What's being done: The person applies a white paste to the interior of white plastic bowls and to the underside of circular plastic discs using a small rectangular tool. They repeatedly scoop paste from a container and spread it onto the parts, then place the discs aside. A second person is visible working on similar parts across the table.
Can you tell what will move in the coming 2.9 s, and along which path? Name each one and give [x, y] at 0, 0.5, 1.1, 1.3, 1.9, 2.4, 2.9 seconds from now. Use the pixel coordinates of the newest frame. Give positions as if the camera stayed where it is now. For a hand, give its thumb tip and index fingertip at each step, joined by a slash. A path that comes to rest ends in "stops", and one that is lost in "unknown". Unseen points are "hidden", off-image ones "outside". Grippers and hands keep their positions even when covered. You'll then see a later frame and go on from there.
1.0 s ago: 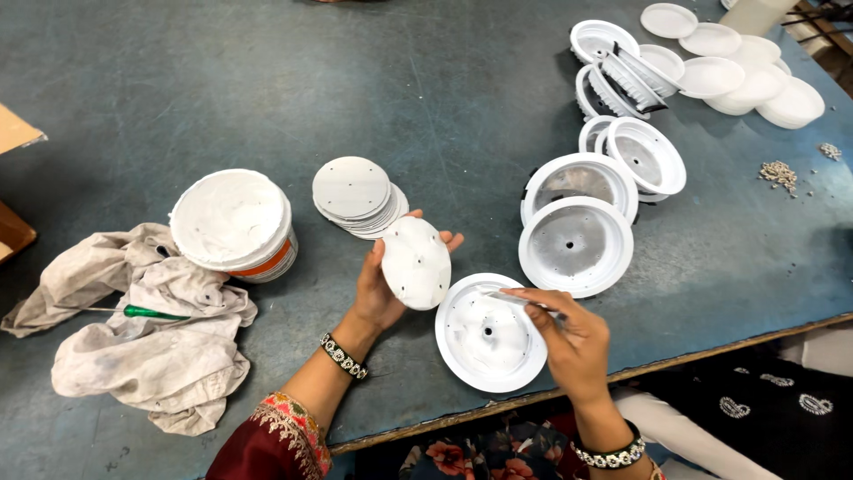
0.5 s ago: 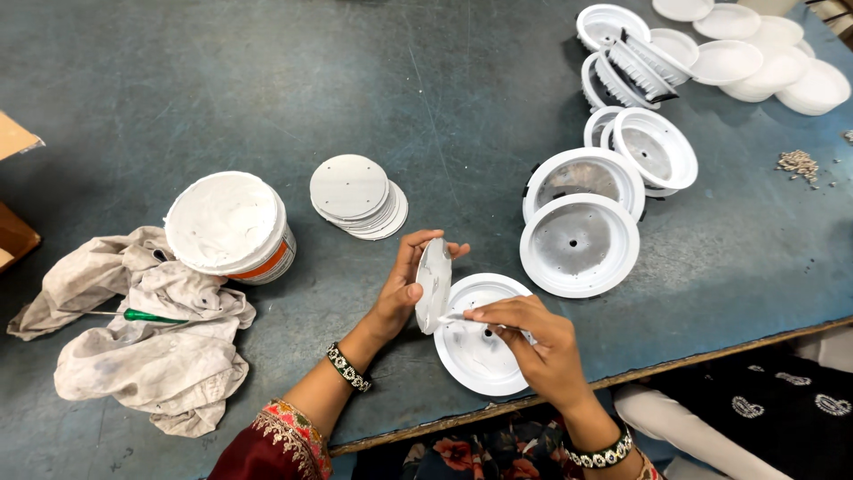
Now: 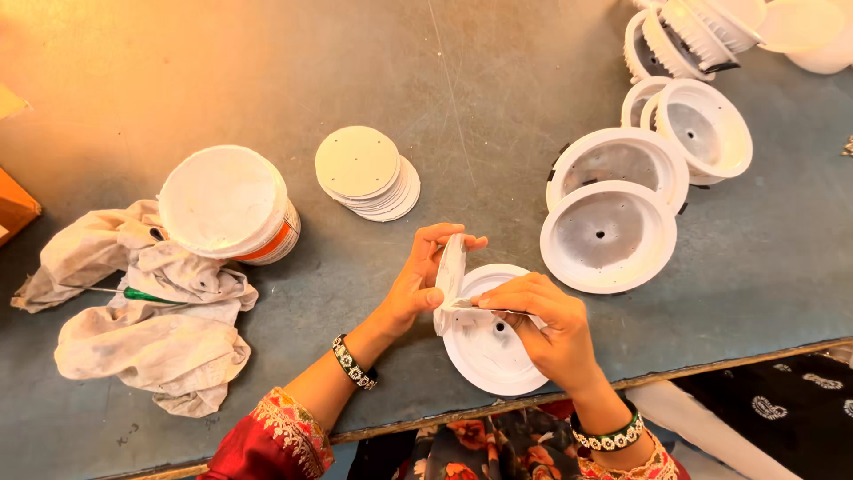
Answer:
white round LED disc: [449, 283] [447, 284] [481, 304] [526, 320] [521, 326] [503, 331] [503, 331]
small rectangular paste scraper: [477, 308] [472, 325] [620, 315] [668, 331] [695, 354] [672, 336] [673, 336]
stained white cloth rag: [149, 317] [149, 317] [149, 317] [149, 317] [149, 317] [133, 320] [138, 292]
left hand: [438, 297]/[458, 228] [436, 298]/[453, 226] [489, 345]/[512, 255] [543, 375]/[569, 305] [536, 368]/[515, 329] [220, 343]/[170, 321] [182, 324]/[169, 317]
right hand: [499, 312]/[488, 301] [494, 330]/[481, 326] [642, 336]/[648, 321] [689, 350]/[693, 334] [717, 376]/[718, 359] [692, 346]/[688, 343] [690, 344]/[687, 339]

